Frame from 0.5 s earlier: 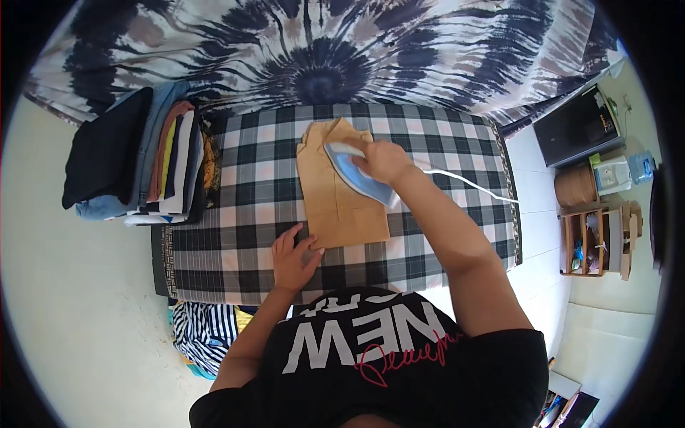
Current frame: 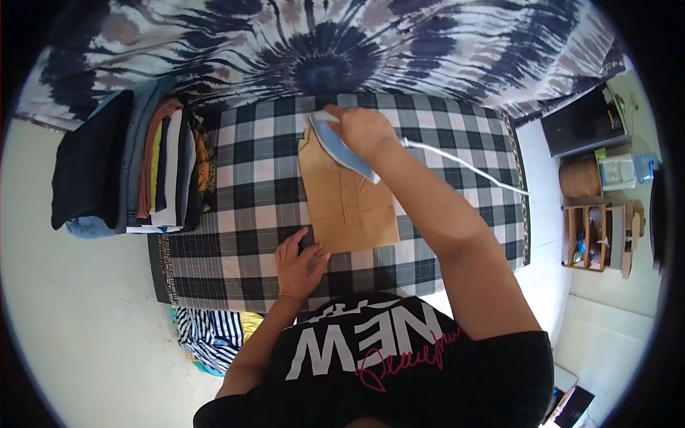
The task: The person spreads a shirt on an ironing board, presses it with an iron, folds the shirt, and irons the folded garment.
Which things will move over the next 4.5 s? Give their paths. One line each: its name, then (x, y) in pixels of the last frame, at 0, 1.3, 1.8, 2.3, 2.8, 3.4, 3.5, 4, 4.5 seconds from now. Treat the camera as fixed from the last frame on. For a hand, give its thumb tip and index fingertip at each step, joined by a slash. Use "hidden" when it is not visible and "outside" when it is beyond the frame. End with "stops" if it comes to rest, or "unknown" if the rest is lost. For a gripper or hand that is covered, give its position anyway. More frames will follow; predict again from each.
blue and white iron: (345, 149) (381, 179) (391, 234) (338, 202) (391, 225) (389, 206) (384, 197) stops
left hand: (325, 258)/(321, 246) (323, 257)/(321, 249) (321, 258)/(318, 251) (319, 258)/(315, 252) (318, 221)/(309, 212) (345, 139)/(334, 122) (346, 139)/(339, 126) (349, 146)/(344, 147) (345, 146)/(340, 146)
right hand: (337, 126)/(335, 115) (386, 156)/(383, 138) (396, 221)/(389, 197) (329, 185)/(321, 169) (391, 219)/(384, 195) (390, 197)/(391, 172) (389, 189)/(389, 165) (388, 184)/(388, 161) (388, 182)/(387, 164)

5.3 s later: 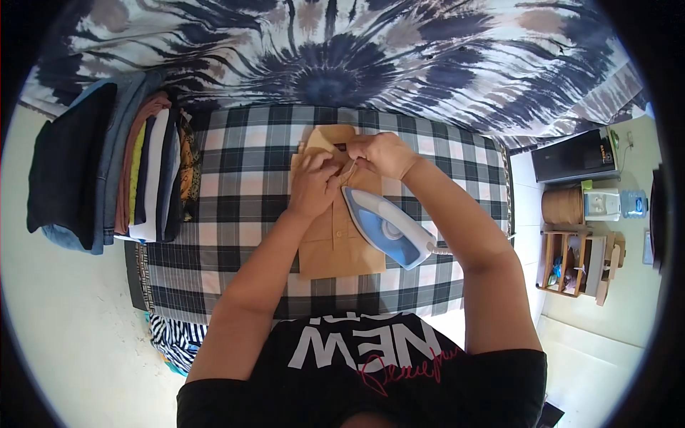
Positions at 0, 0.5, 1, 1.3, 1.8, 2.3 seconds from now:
blue and white iron: (387, 228) (387, 228) (369, 202) (352, 160) (467, 203) (483, 230)
folded tan collared shirt: (338, 207) (339, 206) (340, 207) (340, 207) (343, 213) (363, 263)
left hand: (333, 174)/(337, 166) (328, 165)/(322, 149) (322, 212)/(305, 180) (325, 248)/(302, 217) (324, 265)/(311, 245) (364, 308)/(368, 294)
right hand: (362, 160)/(361, 158) (361, 164)/(358, 155) (371, 198)/(365, 177) (347, 141)/(344, 125) (451, 195)/(455, 179) (394, 301)/(387, 289)

